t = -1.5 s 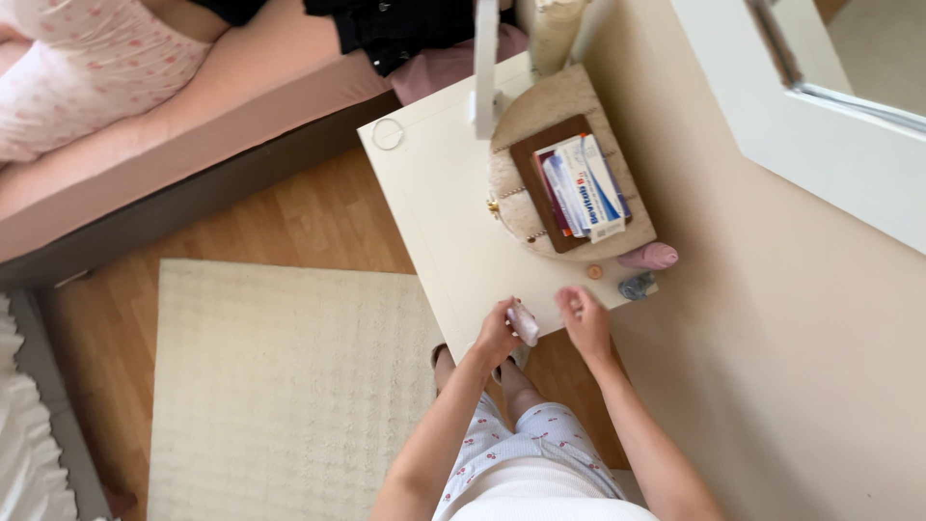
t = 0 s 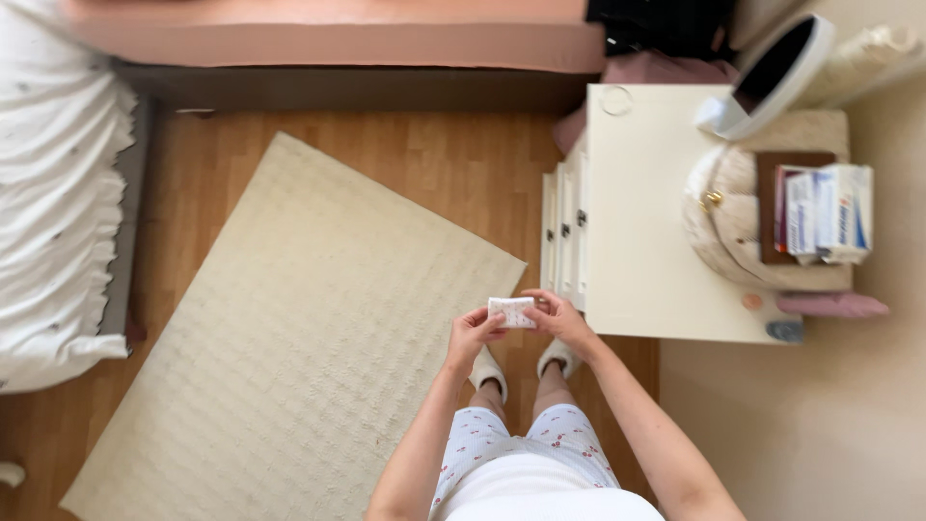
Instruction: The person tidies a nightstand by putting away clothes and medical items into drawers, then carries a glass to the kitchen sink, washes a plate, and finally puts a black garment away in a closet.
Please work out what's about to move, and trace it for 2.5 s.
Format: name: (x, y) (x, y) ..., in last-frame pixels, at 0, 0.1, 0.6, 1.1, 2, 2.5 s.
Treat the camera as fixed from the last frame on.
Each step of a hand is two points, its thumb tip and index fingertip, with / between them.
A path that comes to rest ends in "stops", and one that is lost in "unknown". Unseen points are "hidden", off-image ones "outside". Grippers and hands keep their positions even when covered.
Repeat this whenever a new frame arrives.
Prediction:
small white patterned packet: (511, 311) (485, 325) (318, 360) (120, 390) outside outside
left hand: (499, 317)/(502, 311) (474, 325)/(476, 321) (288, 349)/(312, 362) (86, 410)/(127, 400) outside outside
right hand: (526, 309)/(522, 297) (485, 315)/(483, 311) (300, 343)/(312, 344) (106, 378)/(135, 378) outside outside

